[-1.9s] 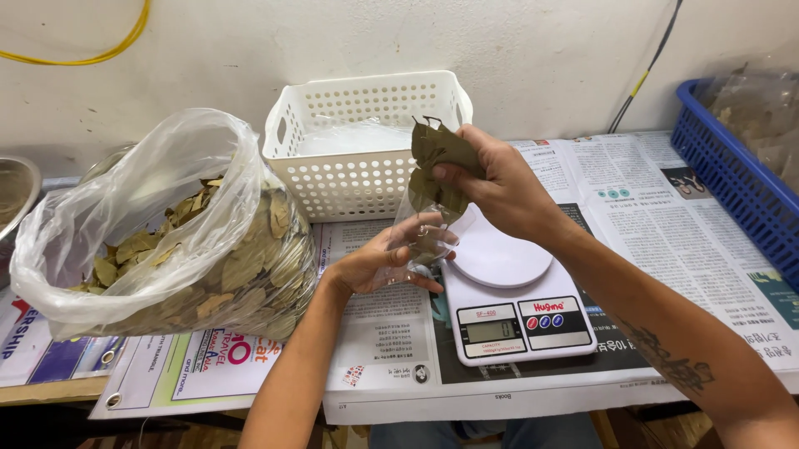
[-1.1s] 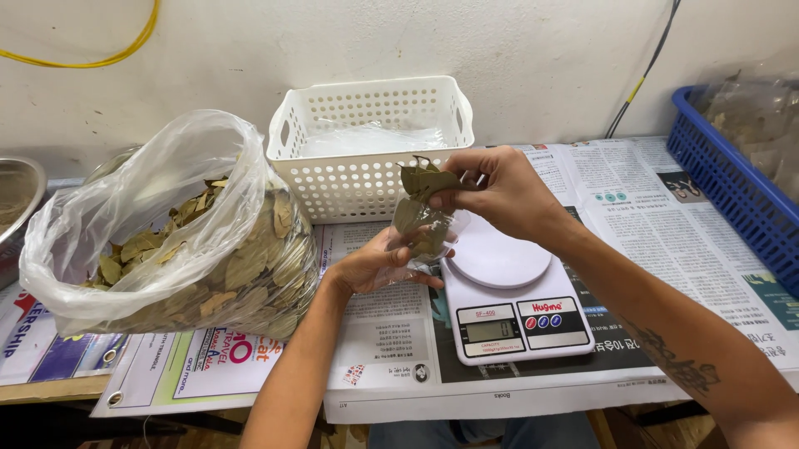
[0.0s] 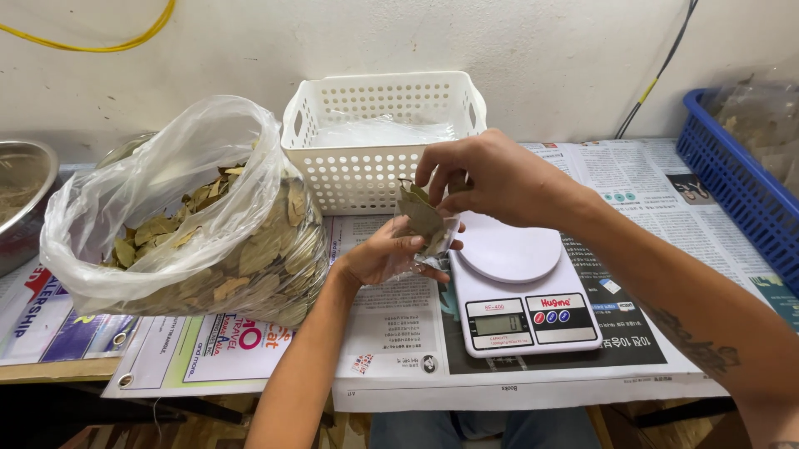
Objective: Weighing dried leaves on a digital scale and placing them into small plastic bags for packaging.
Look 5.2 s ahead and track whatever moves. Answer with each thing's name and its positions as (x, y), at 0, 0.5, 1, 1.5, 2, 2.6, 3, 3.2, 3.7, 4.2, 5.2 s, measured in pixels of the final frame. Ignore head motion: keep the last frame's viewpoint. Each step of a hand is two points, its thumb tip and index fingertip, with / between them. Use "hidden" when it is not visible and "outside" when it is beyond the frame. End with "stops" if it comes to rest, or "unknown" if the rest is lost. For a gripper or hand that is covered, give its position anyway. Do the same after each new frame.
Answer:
small clear plastic bag: (426, 232) (414, 220) (420, 247) (424, 244) (421, 250) (416, 231) (411, 229) (416, 231) (424, 236) (419, 245) (417, 246)
bunch of dried bay leaves: (422, 217) (410, 212) (419, 226) (426, 238) (421, 231) (414, 223) (410, 219) (414, 221) hidden hidden hidden
bunch of dried bay leaves: hidden hidden hidden (225, 191) (244, 180) (217, 138) (332, 45) (446, 74) (428, 175) (430, 204) (420, 231)
left hand: (425, 240)/(452, 215) (404, 235)/(442, 200) (420, 241)/(439, 220) (423, 244)/(446, 223) (418, 242)/(442, 220) (405, 250)/(445, 218) (400, 246)/(441, 212) (399, 247)/(445, 210) (412, 256)/(446, 214) (419, 253)/(439, 220) (417, 253)/(437, 210)
right hand: (443, 212)/(424, 190) (380, 158)/(378, 160) (227, 197)/(217, 183) (250, 187)/(212, 195) (271, 185)/(261, 167) (214, 159)/(204, 144) (320, 56)/(327, 31) (431, 92)/(437, 67) (420, 182)/(428, 159) (432, 195)/(416, 178) (429, 197)/(428, 200)

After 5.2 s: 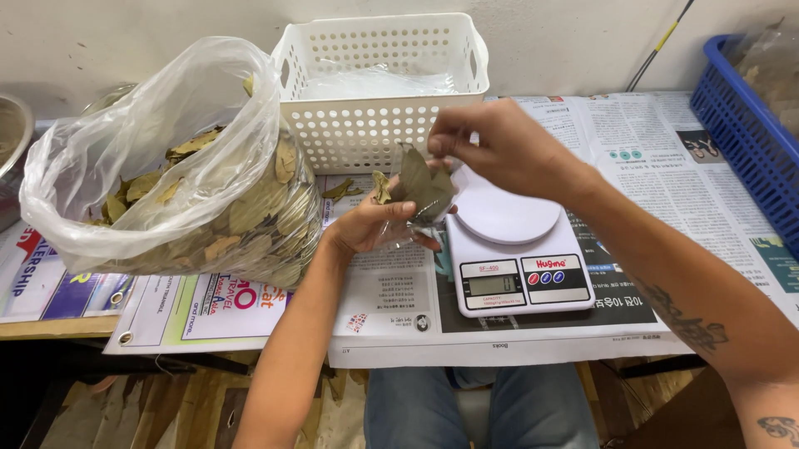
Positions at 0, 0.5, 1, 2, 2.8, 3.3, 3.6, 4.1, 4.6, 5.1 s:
small clear plastic bag: (418, 200) (411, 208) (378, 244) (405, 240) (256, 293) (345, 248) (406, 242) (406, 251) (383, 254) (383, 256)
few dried bay leaf pieces: (341, 191) (341, 191) (341, 191) (341, 191) (374, 181) (399, 174) (429, 151) hidden hidden hidden
left hand: (418, 206)/(440, 162) (431, 236)/(433, 189) (412, 236)/(415, 218) (422, 265)/(410, 224) (286, 308)/(257, 292) (371, 278)/(347, 251) (427, 272)/(407, 231) (423, 274)/(400, 232) (401, 278)/(379, 242) (402, 283)/(384, 251)
right hand: (431, 146)/(430, 150) (422, 194)/(434, 185) (377, 243)/(355, 232) (409, 211)/(406, 217) (348, 194)/(327, 203) (391, 176)/(385, 167) (425, 161)/(424, 132) (412, 230)/(406, 236) (454, 290)/(461, 288) (399, 243)/(393, 237)

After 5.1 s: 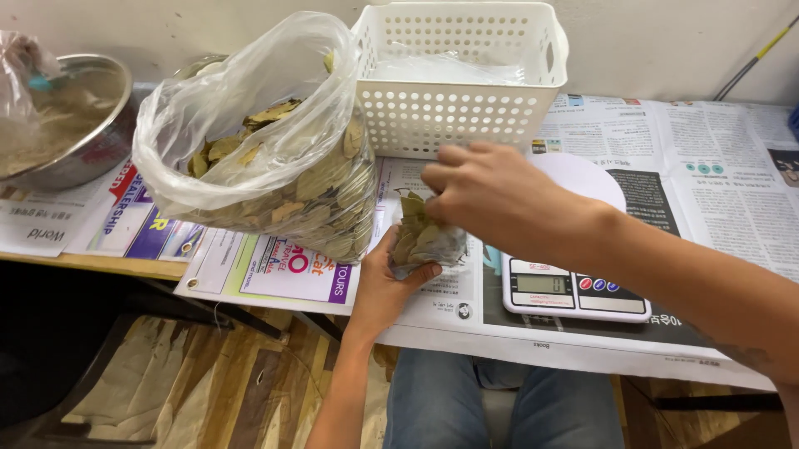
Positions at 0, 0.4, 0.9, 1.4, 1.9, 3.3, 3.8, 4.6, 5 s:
small clear plastic bag: (427, 237) (371, 240) (370, 241) (368, 244) (370, 248) (363, 241) (420, 223) (482, 208) (551, 153)
small bunch of dried bay leaves: hidden hidden hidden hidden hidden (291, 74) (438, 153) (495, 180) hidden
left hand: (443, 265)/(429, 233) (385, 268)/(366, 231) (378, 269)/(365, 232) (374, 271)/(362, 236) (372, 273)/(362, 238) (371, 269)/(360, 233) (430, 253)/(421, 214) (502, 237)/(491, 194) (563, 176)/(561, 133)
right hand: (446, 226)/(441, 219) (314, 101)/(314, 107) (231, 159)/(220, 153) (221, 104)/(214, 110) (257, 142)/(285, 120) (287, 72)/(259, 70) (431, 145)/(413, 156) (520, 179)/(498, 186) (578, 137)/(573, 133)

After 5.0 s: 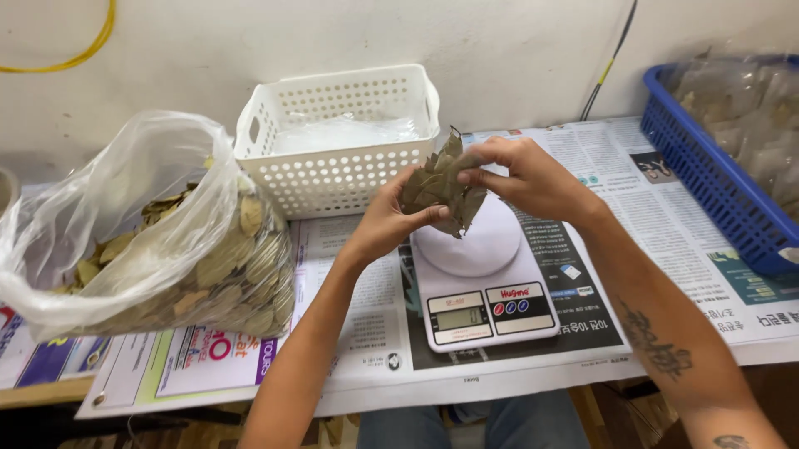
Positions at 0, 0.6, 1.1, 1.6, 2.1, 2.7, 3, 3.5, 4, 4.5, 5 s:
small clear plastic bag: (443, 193) (444, 187) (455, 198) (454, 203) (458, 198) (456, 215) (464, 218) (464, 229) stops
left hand: (457, 213)/(448, 174) (455, 205)/(446, 169) (463, 217)/(456, 179) (461, 215)/(453, 178) (448, 186)/(450, 176) (448, 188)/(448, 187) (454, 201)/(447, 187) (408, 198)/(404, 227) (407, 197)/(403, 204) stops
right hand: (458, 178)/(454, 175) (459, 185)/(454, 161) (463, 178)/(474, 143) (462, 187)/(454, 162) (469, 177)/(479, 139) (469, 192)/(468, 167) (481, 191)/(492, 156) (524, 172)/(519, 172) (536, 168)/(533, 164) stops

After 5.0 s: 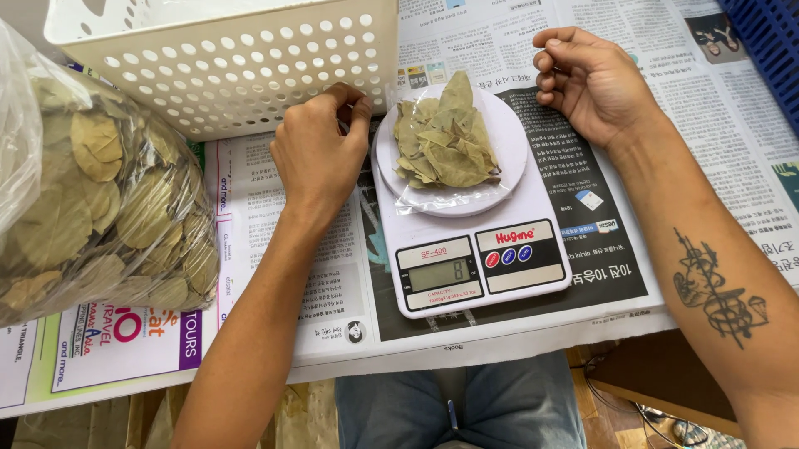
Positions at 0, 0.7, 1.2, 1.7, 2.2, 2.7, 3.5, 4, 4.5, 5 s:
small clear plastic bag: (444, 143) (444, 143) (444, 143) (475, 137) (449, 112) (397, 116) (283, 153) (257, 202) (279, 192) (383, 174)
small bunch of dried bay leaves: hidden hidden hidden hidden hidden (374, 114) (199, 59) outside hidden hidden
left hand: (366, 99)/(359, 106) (360, 99)/(360, 96) (392, 101)/(373, 134) (462, 169)/(424, 115) (458, 162)/(437, 120) (406, 163)/(381, 124) (271, 207)/(253, 167) (223, 275)/(215, 207) (255, 256)/(253, 202) (367, 210)/(356, 184)
right hand: (546, 47)/(539, 41) (542, 50)/(536, 44) (499, 57)/(499, 42) (472, 73)/(481, 22) (452, 12)/(457, 22) (387, 106)/(397, 88) (211, 32)/(224, 5) outside (156, 122)/(157, 126) (393, 166)/(367, 139)

